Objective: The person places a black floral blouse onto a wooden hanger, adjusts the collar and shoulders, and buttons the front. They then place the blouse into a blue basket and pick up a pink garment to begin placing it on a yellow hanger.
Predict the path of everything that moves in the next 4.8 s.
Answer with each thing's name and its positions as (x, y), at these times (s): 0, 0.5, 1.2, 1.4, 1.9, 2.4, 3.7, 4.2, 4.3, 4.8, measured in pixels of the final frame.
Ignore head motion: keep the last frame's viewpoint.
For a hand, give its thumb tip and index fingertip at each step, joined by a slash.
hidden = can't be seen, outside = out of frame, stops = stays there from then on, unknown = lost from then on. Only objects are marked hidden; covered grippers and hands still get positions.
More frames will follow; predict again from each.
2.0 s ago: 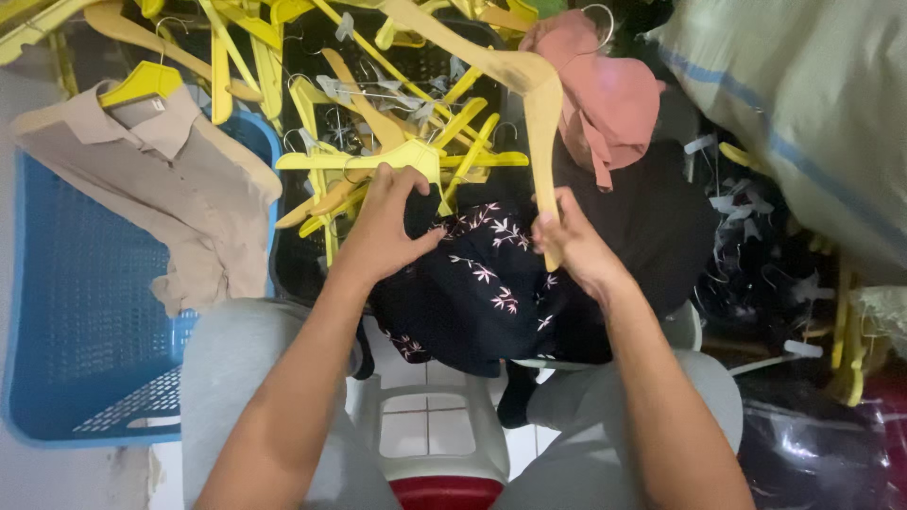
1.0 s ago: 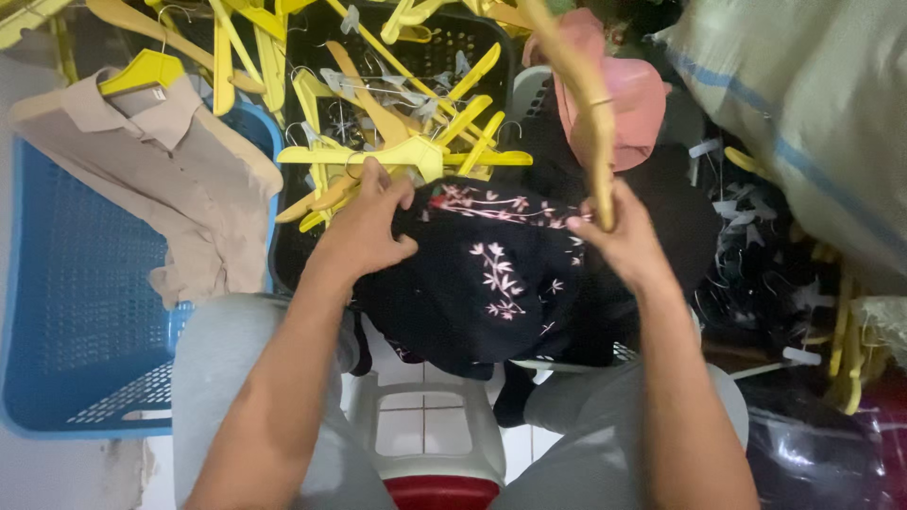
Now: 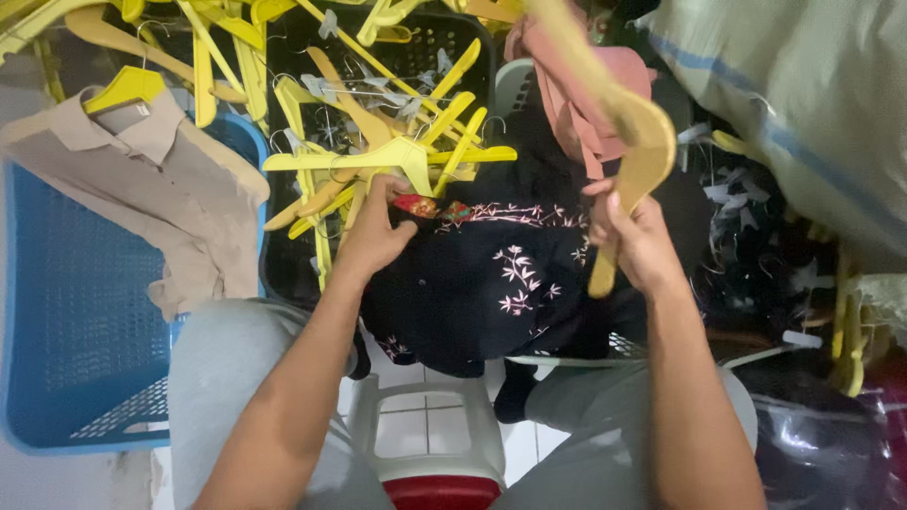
wooden hanger: (649, 133) (614, 187) (543, 210) (542, 211) (531, 205) (521, 202) (445, 190) (435, 194) (431, 190) (433, 165)
black floral blouse: (479, 283) (467, 277) (421, 234) (405, 240) (427, 272) (438, 275) (444, 278) (446, 279) (449, 276) (439, 261)
left hand: (412, 223)/(402, 188) (362, 168)/(356, 164) (534, 264)/(549, 236) (515, 266)/(526, 236) (409, 221)/(416, 195) (424, 211)/(418, 157) (404, 214)/(401, 166) (395, 215)/(392, 172) (391, 212)/(392, 166) (397, 186)/(386, 145)
right hand: (607, 189)/(586, 190) (619, 227)/(610, 236) (513, 257)/(519, 220) (509, 243)/(554, 154) (513, 244)/(530, 158) (518, 241)/(508, 171) (559, 224)/(560, 227) (580, 248)/(578, 249) (578, 229)/(571, 223) (541, 250)/(530, 219)

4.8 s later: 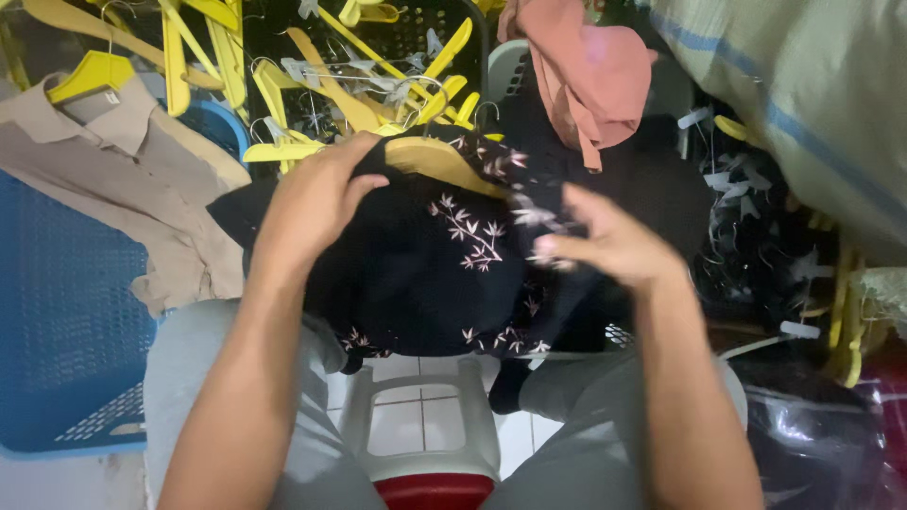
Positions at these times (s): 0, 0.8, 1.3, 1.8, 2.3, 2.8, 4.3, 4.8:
wooden hanger: (424, 156) (460, 188) (460, 185) (447, 164) (439, 153) (471, 177) (480, 185) (480, 185)
black floral blouse: (432, 258) (439, 277) (441, 277) (442, 268) (442, 263) (442, 274) (449, 275) (450, 276)
left hand: (386, 179)/(373, 135) (417, 213)/(418, 160) (403, 211)/(403, 166) (391, 194)/(382, 152) (383, 187)/(372, 142) (418, 203)/(406, 154) (466, 244)/(467, 238) (467, 244)/(463, 236)
right hand: (538, 244)/(527, 212) (490, 229)/(510, 190) (491, 227)/(511, 181) (541, 253)/(554, 201) (587, 286)/(602, 263) (533, 246)/(524, 204) (490, 251)/(491, 243) (485, 248)/(493, 238)

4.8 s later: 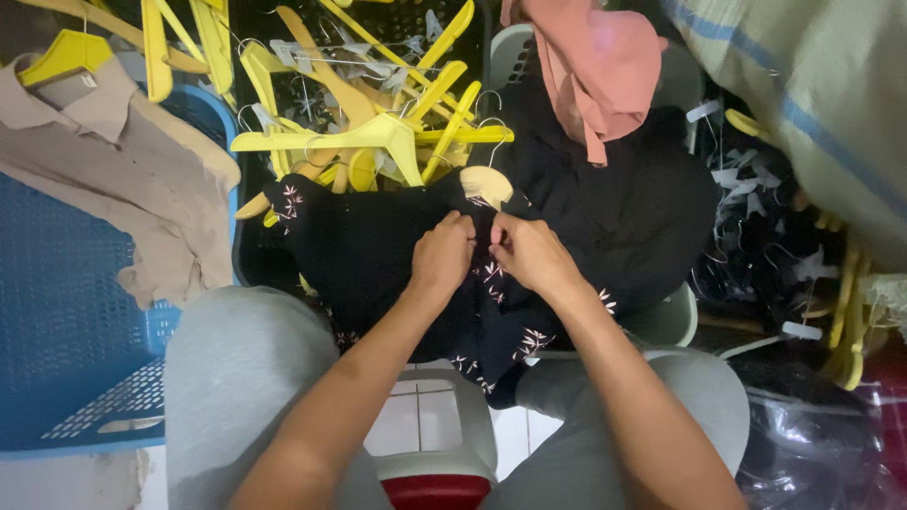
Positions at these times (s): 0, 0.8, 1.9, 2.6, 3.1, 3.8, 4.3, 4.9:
right hand: (490, 249)/(499, 238) (486, 239)/(503, 202) (482, 242)/(500, 208) (483, 240)/(494, 208) (474, 238)/(493, 206) (477, 243)/(488, 235) (477, 235)/(485, 236) (488, 240)/(495, 235)

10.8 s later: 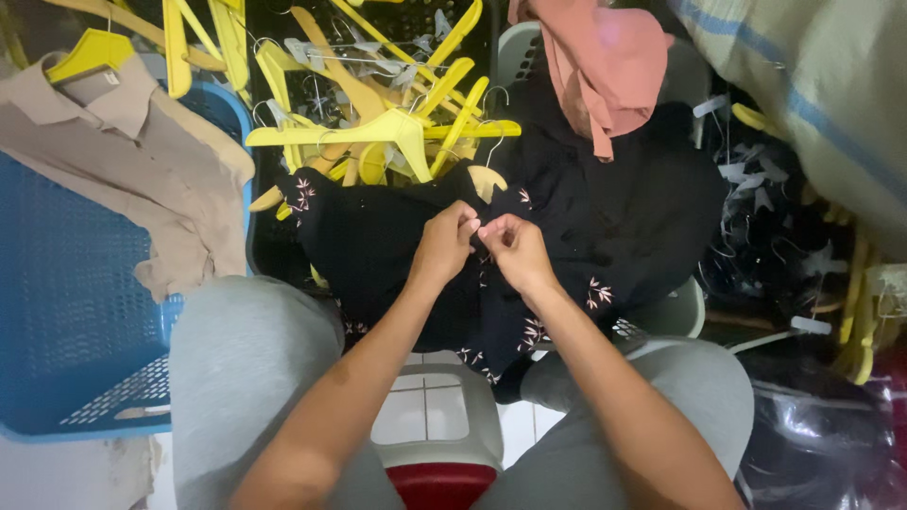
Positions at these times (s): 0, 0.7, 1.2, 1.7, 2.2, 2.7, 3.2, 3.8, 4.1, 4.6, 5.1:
left hand: (476, 222)/(472, 221) (476, 226)/(476, 218) (478, 263)/(464, 243) (480, 264)/(465, 259) (484, 258)/(479, 253) (474, 249)/(472, 251) (471, 249)/(470, 249) (474, 246)/(473, 245) (470, 245)/(471, 240) (471, 242)/(470, 236) (470, 241)/(450, 226)
right hand: (484, 233)/(482, 239) (488, 228)/(498, 238) (499, 253)/(498, 258) (503, 259)/(509, 244) (503, 258)/(503, 248) (492, 260)/(496, 237) (486, 255)/(495, 227) (482, 251)/(491, 221) (482, 253)/(492, 219) (479, 248)/(487, 246) (482, 249)/(485, 246)

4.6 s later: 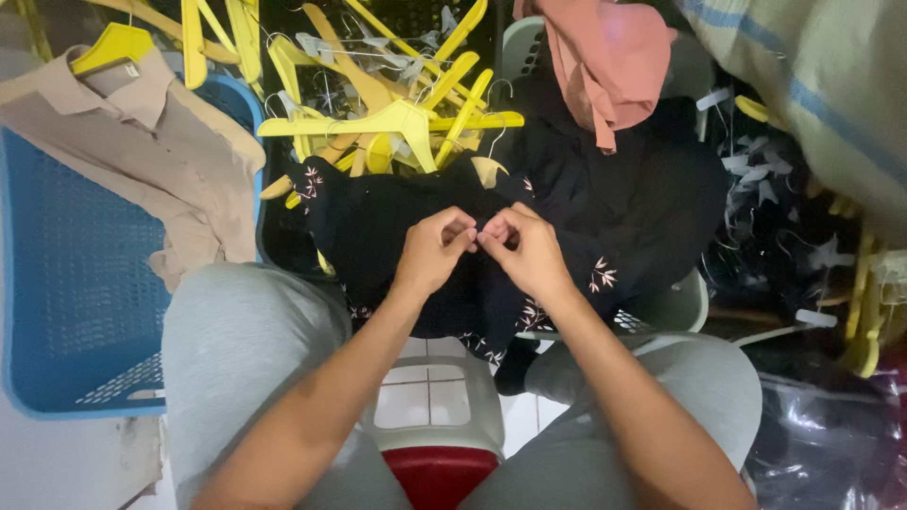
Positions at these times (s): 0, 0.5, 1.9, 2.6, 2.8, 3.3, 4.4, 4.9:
left hand: (474, 233)/(474, 228) (473, 232)/(454, 216) (462, 246)/(459, 232) (461, 257)/(455, 231) (444, 249)/(439, 232) (448, 223)/(439, 216) (453, 237)/(448, 219) (468, 231)/(456, 225)
right hand: (483, 238)/(490, 237) (485, 240)/(488, 237) (506, 254)/(509, 256) (496, 264)/(499, 262) (505, 241)/(510, 240) (496, 217)/(523, 226) (465, 241)/(475, 250) (473, 225)/(471, 232)

